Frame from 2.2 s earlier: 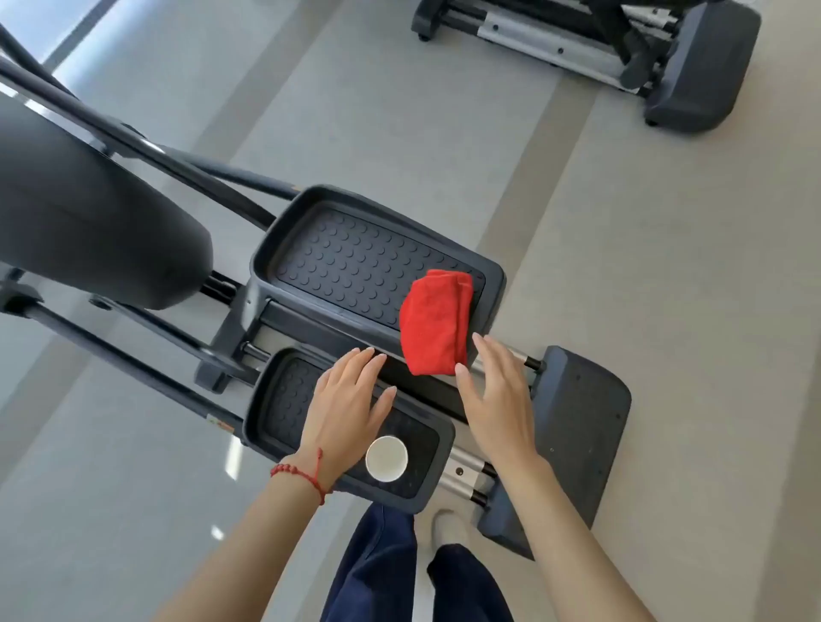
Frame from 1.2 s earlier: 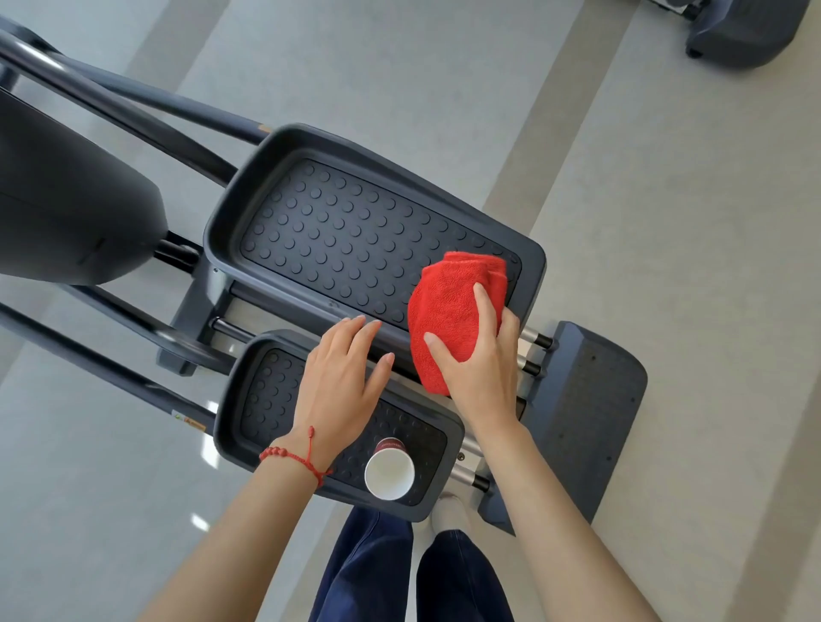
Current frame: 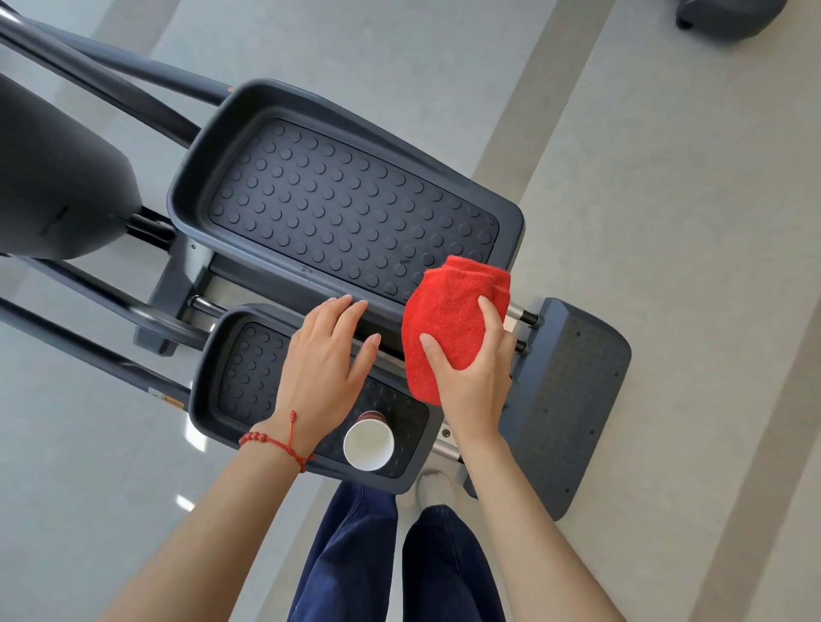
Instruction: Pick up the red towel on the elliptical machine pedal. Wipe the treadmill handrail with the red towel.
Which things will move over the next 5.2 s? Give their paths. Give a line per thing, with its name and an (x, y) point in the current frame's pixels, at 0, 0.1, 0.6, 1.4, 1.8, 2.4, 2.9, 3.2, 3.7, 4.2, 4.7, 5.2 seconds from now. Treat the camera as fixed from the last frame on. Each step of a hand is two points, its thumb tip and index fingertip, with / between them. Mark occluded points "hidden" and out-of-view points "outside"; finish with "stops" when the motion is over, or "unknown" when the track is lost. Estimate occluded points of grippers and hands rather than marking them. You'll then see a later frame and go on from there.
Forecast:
red towel: (454, 326) (454, 327) (450, 382) outside outside outside hidden hidden hidden hidden hidden hidden
left hand: (372, 335)/(360, 302) (373, 339)/(359, 307) (363, 386)/(346, 350) outside outside outside unknown
right hand: (422, 334)/(480, 294) (427, 334)/(480, 291) (433, 382)/(461, 345) (445, 598)/(485, 547) outside outside unknown

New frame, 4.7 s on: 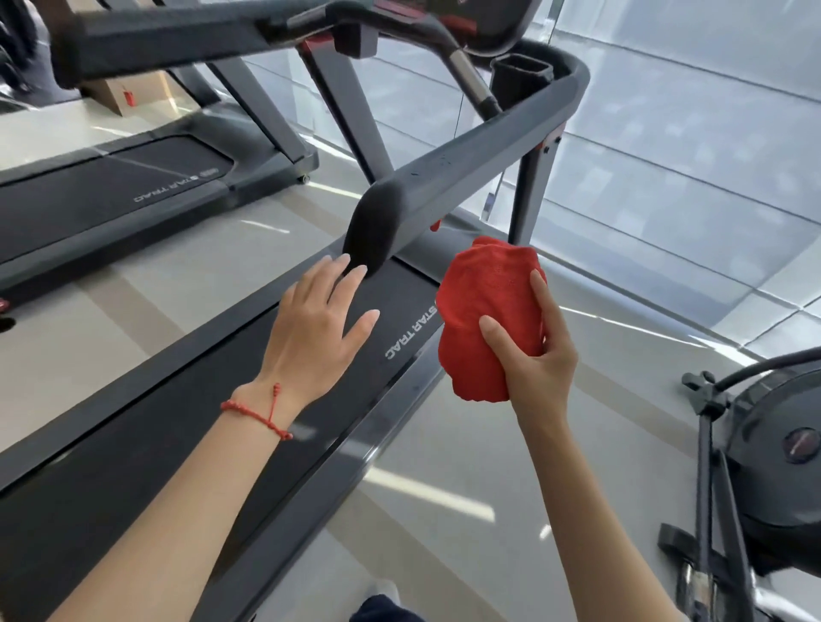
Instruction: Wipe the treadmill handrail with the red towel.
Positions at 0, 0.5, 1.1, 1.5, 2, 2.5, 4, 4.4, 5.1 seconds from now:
red towel: (489, 315) (468, 183) (438, 154) (439, 155) (446, 153) (467, 139) (506, 119) (511, 118) (525, 113)
left hand: (367, 311)/(356, 272) (394, 210)/(378, 185) (395, 197)/(379, 170) (401, 183)/(378, 165) (402, 178)/(380, 163) (414, 163)/(399, 155) (466, 157)/(449, 145) (468, 149)/(450, 146) (490, 138)/(476, 130)
right hand: (483, 319)/(533, 269) (466, 185)/(506, 136) (432, 150)/(442, 108) (433, 157)/(429, 119) (441, 152)/(435, 118) (464, 137)/(457, 106) (500, 116)/(492, 90) (507, 115)/(498, 89) (523, 113)/(515, 87)

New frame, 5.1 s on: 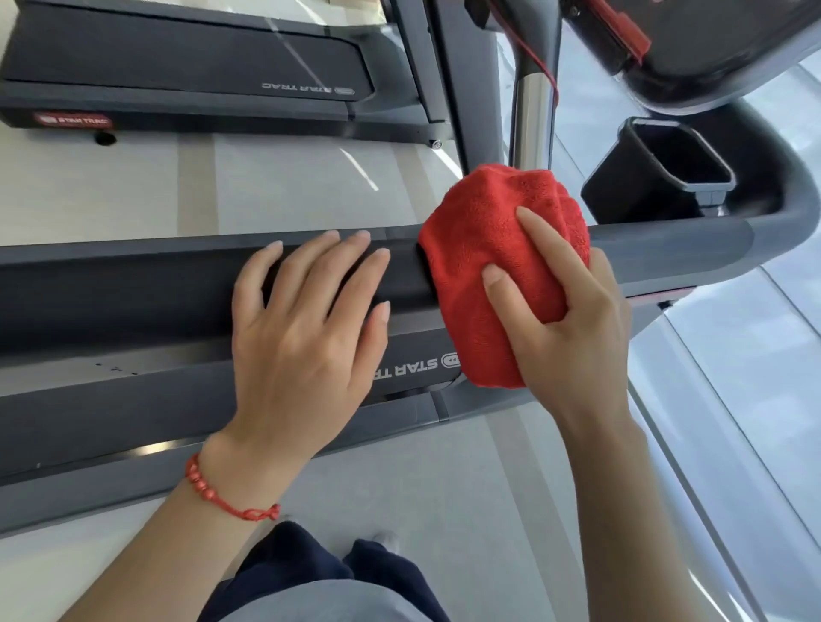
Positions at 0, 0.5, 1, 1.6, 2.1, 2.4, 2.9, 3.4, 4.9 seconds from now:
red towel: (504, 271) (577, 264) (616, 258) (676, 249) (723, 244) (731, 246) (782, 235) (740, 176) (732, 174)
left hand: (369, 283)/(368, 248) (479, 278)/(462, 250) (509, 268)/(496, 233) (600, 270)/(592, 228) (604, 256)/(590, 230) (670, 249)/(652, 221) (675, 242)/(657, 217) (681, 234)/(661, 215) (674, 231)/(655, 214)
right hand: (490, 270)/(520, 204) (568, 258)/(594, 199) (608, 255)/(633, 199) (675, 245)/(700, 196) (723, 242)/(743, 196) (727, 247)/(745, 199) (784, 232)/(795, 186) (729, 177)/(723, 135) (728, 178)/(718, 142)

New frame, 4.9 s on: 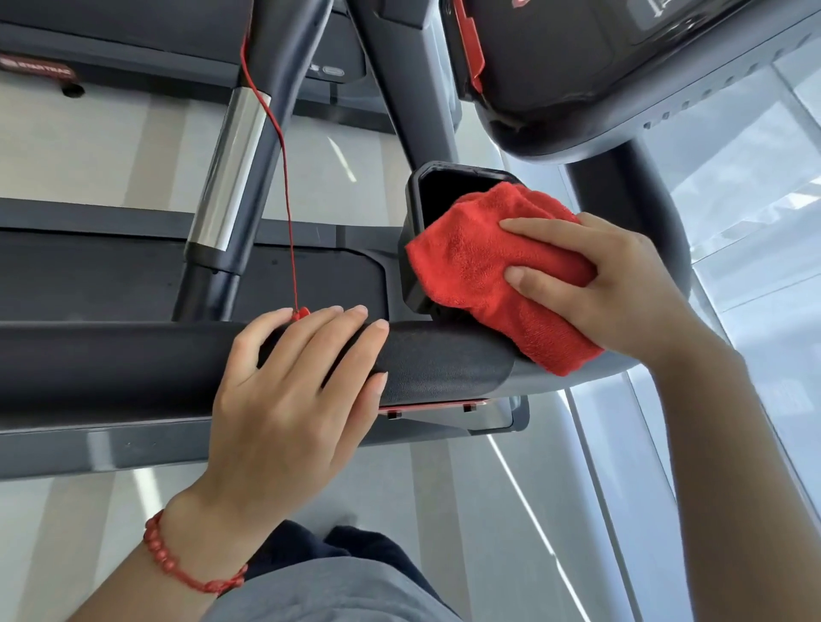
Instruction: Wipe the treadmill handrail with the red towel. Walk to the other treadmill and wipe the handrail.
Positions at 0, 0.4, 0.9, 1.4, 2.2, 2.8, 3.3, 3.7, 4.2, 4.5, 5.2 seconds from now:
red towel: (511, 269) (530, 243) (539, 237) (562, 344) (495, 594) outside outside outside outside outside outside
left hand: (368, 348)/(368, 315) (366, 348)/(367, 313) (368, 350)/(368, 314) (368, 372)/(369, 326) (329, 566)/(327, 504) outside outside outside outside outside unknown
right hand: (504, 274)/(499, 221) (522, 233)/(518, 185) (534, 223)/(533, 181) (559, 335)/(574, 279) (491, 598)/(528, 528) outside/(411, 590) outside outside outside outside unknown

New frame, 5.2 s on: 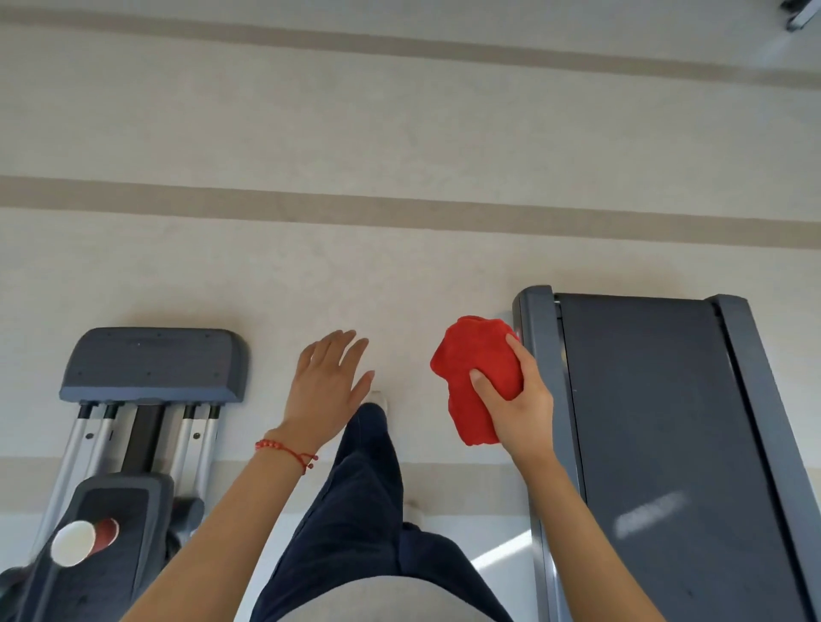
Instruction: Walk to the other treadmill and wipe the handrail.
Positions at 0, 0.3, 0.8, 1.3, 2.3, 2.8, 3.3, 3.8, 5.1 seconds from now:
red towel: (476, 376) (453, 252) (471, 130) (497, 35) (607, 3) (703, 5) (791, 2) outside outside
left hand: (374, 357)/(356, 357) (365, 228)/(351, 242) (400, 104)/(384, 133) (441, 6)/(422, 42) outside outside outside outside outside
right hand: (474, 370)/(507, 331) (451, 244)/(484, 214) (470, 121)/(498, 101) (495, 27)/(520, 13) (607, 1)/outside (703, 6)/(743, 1) (792, 1)/outside outside outside

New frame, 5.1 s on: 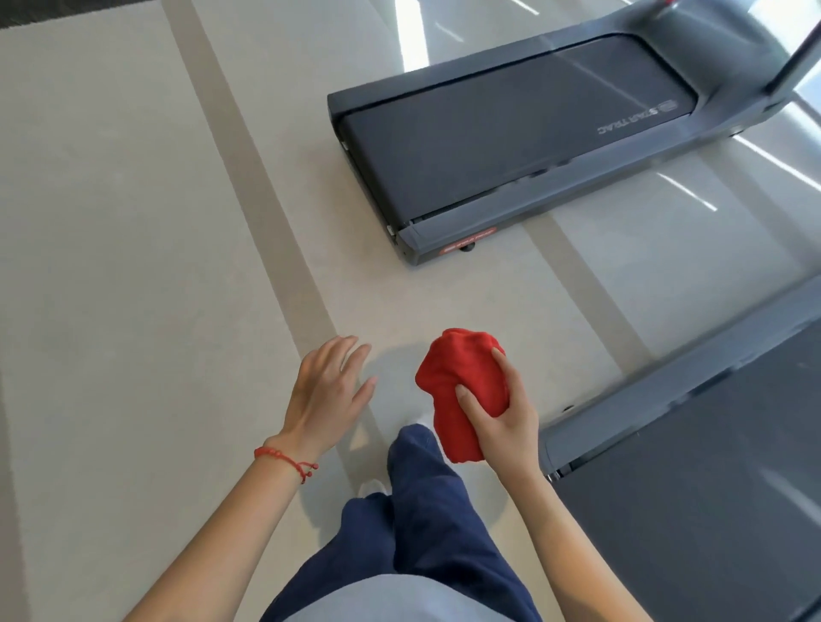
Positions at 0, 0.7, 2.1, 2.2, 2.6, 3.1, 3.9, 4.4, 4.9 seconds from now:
red towel: (463, 390) (563, 269) outside outside outside outside outside outside outside
left hand: (364, 383)/(359, 354) (485, 241)/(491, 215) (807, 126)/(783, 129) outside/(808, 123) outside outside outside outside outside
right hand: (459, 385)/(492, 344) (560, 263)/(603, 246) outside outside outside outside outside outside outside

